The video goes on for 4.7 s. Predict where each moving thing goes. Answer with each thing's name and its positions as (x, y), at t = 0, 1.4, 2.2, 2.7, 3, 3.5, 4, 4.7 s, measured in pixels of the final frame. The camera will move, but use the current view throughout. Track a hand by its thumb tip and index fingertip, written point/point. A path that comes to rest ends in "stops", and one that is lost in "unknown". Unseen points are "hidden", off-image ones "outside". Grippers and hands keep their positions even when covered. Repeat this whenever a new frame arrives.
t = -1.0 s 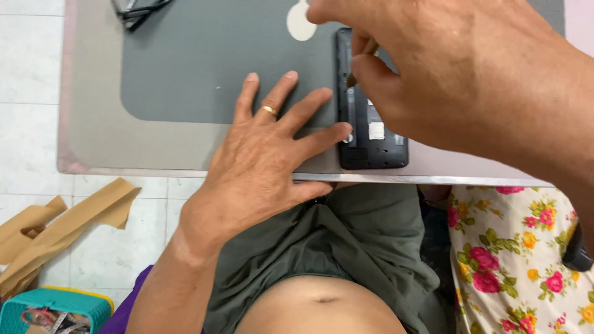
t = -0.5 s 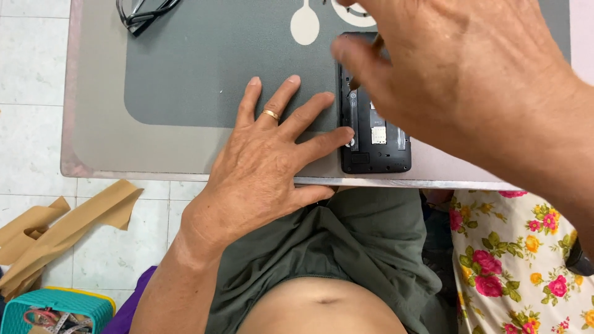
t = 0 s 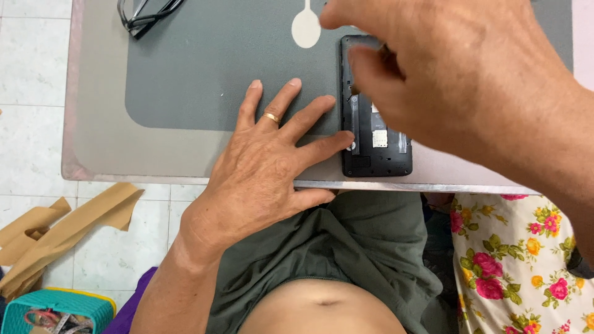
small brass-colored screwdriver: (382, 54) (377, 70) (385, 68) (384, 64) (398, 56) outside outside hidden
left hand: (333, 197)/(351, 136) (334, 195)/(350, 137) (333, 196)/(349, 138) (334, 198)/(352, 137) (334, 195)/(346, 140) (294, 24)/(306, 4) outside outside
right hand: (385, 43)/(343, 23) (390, 76)/(320, 49) (375, 51)/(341, 25) (358, 79)/(333, 12) (405, 59)/outside outside outside outside

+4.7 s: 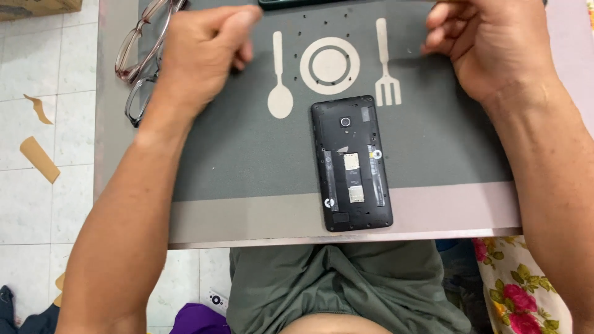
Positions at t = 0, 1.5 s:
left hand: (253, 11)/(248, 55) (358, 290)/(346, 254)

